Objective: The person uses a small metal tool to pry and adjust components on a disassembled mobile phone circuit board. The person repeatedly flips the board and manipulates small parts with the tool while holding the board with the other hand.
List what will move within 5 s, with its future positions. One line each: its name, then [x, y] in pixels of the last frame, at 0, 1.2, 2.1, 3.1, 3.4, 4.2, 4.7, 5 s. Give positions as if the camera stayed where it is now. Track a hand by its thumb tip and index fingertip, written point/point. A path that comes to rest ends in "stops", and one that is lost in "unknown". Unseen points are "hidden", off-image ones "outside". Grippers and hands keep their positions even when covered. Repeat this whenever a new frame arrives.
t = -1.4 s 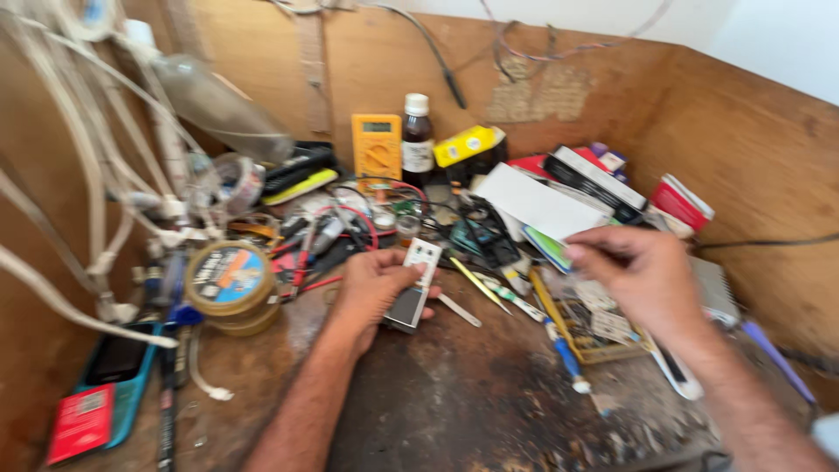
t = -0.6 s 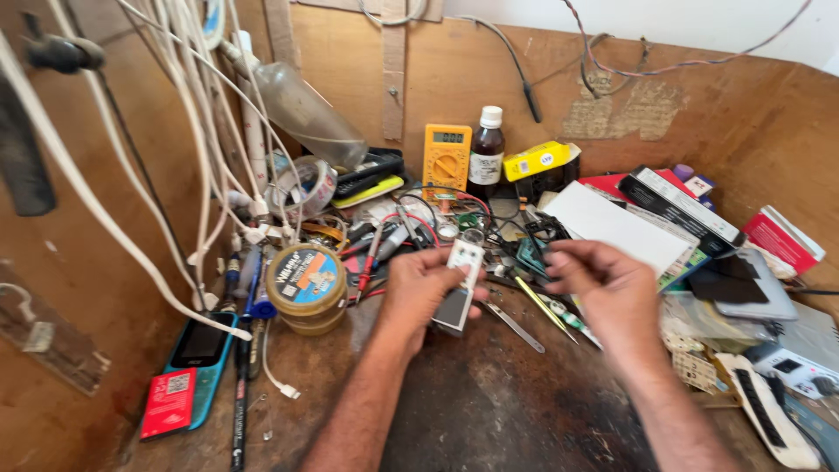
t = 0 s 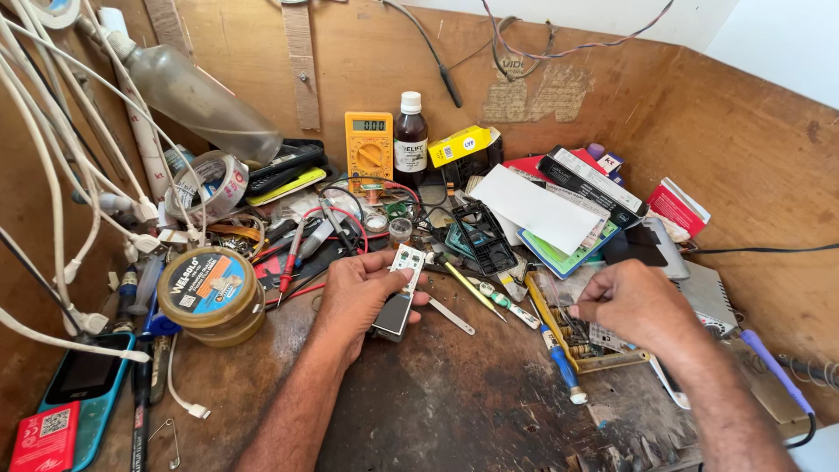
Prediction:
right hand: [572, 314]/[586, 311] [436, 255]/[434, 245] [440, 246]/[443, 223] [436, 248]/[435, 242] stops

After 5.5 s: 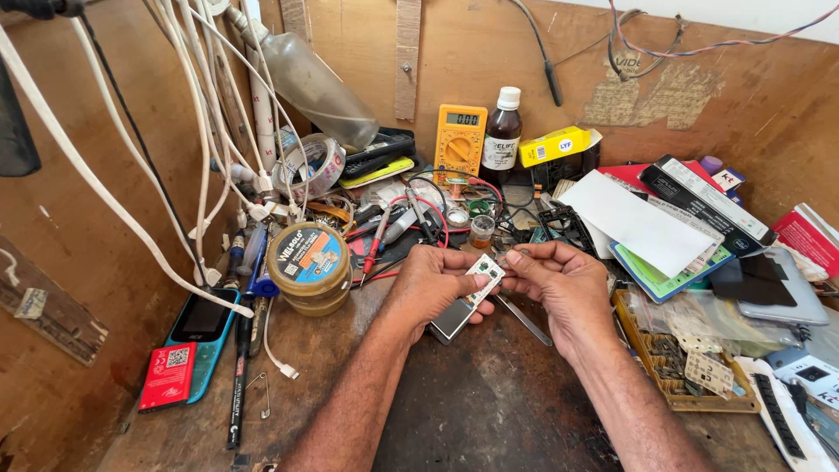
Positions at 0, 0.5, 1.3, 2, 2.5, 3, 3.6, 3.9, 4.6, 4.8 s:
right hand: [517, 254]/[515, 250] [511, 256]/[513, 250] [522, 261]/[518, 255] [508, 268]/[511, 260] [516, 257]/[516, 252] [513, 254]/[510, 250] [508, 255]/[510, 244] [512, 253]/[510, 246] [509, 254]/[507, 249] [502, 256]/[505, 248]

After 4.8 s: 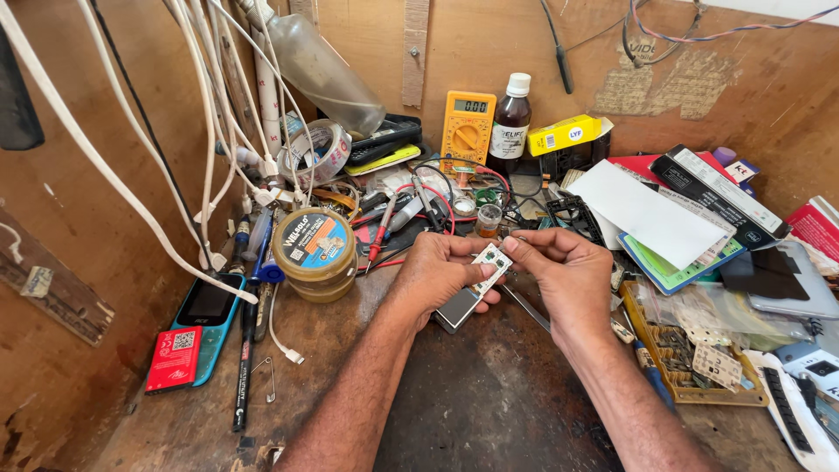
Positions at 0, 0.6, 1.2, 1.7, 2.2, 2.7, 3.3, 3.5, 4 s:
yellow-green metal tweezers: hidden [543, 276] [512, 256] hidden hidden hidden hidden hidden hidden
left hand: [494, 268]/[501, 248] [489, 265]/[495, 247] [480, 265]/[484, 242] [483, 265]/[489, 246] stops
right hand: [511, 244]/[514, 235] [539, 235]/[540, 224] [522, 253]/[524, 241] [492, 263]/[496, 244] [491, 264]/[497, 248] [495, 252]/[502, 254] [494, 253]/[500, 255] [493, 255]/[498, 256] [492, 259]/[494, 259]

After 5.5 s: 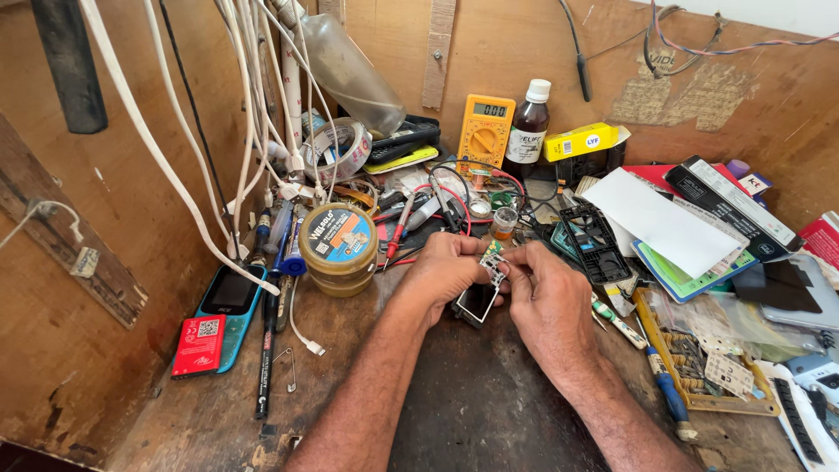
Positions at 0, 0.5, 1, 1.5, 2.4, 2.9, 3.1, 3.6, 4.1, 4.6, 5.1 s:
mobile phone circuit board with screen: [481, 285] [482, 285] [479, 286] [472, 276] [469, 269] [469, 249] [484, 246] [492, 236] [507, 226] [489, 257] [482, 270]
yellow-green metal tweezers: hidden [525, 280] hidden hidden hidden [525, 287] [530, 283] [542, 275] [554, 267] [561, 252] [544, 251]
left hand: [497, 277]/[509, 258] [483, 243]/[494, 254] [478, 254]/[478, 256] [470, 241]/[468, 241] [476, 244]/[474, 232] [467, 233]/[463, 205] [484, 232]/[480, 198] [496, 224]/[488, 185] [458, 195]/[473, 208] [482, 219]/[514, 256] [492, 241]/[503, 250]
right hand: [506, 265]/[509, 260] [500, 270]/[505, 255] [494, 275]/[493, 264] [480, 282]/[477, 272] [479, 287]/[472, 273] [495, 265]/[497, 252] [510, 247]/[512, 253] [503, 254]/[503, 261] [521, 249]/[535, 242] [530, 266]/[531, 249] [527, 272]/[518, 253]

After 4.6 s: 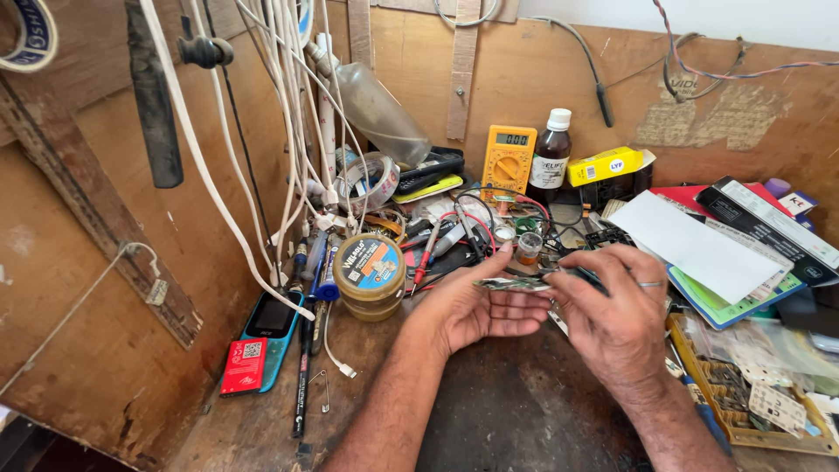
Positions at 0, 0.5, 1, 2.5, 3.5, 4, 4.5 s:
mobile phone circuit board with screen: [514, 282] [508, 295] [513, 298] [530, 316] [539, 299] [543, 279] [522, 296]
yellow-green metal tweezers: [585, 277] [568, 277] [584, 298] [579, 295] hidden hidden hidden
left hand: [506, 245]/[539, 280] [517, 267]/[528, 275] [511, 268]/[511, 270] [531, 294]/[527, 278] [540, 274]/[537, 260] [496, 192]/[507, 201] [523, 277]/[517, 277]
right hand: [556, 291]/[554, 274] [552, 297]/[542, 279] [552, 288]/[550, 263] [542, 277]/[559, 269] [555, 276]/[558, 264] [566, 265]/[568, 255] [539, 279]/[540, 269]

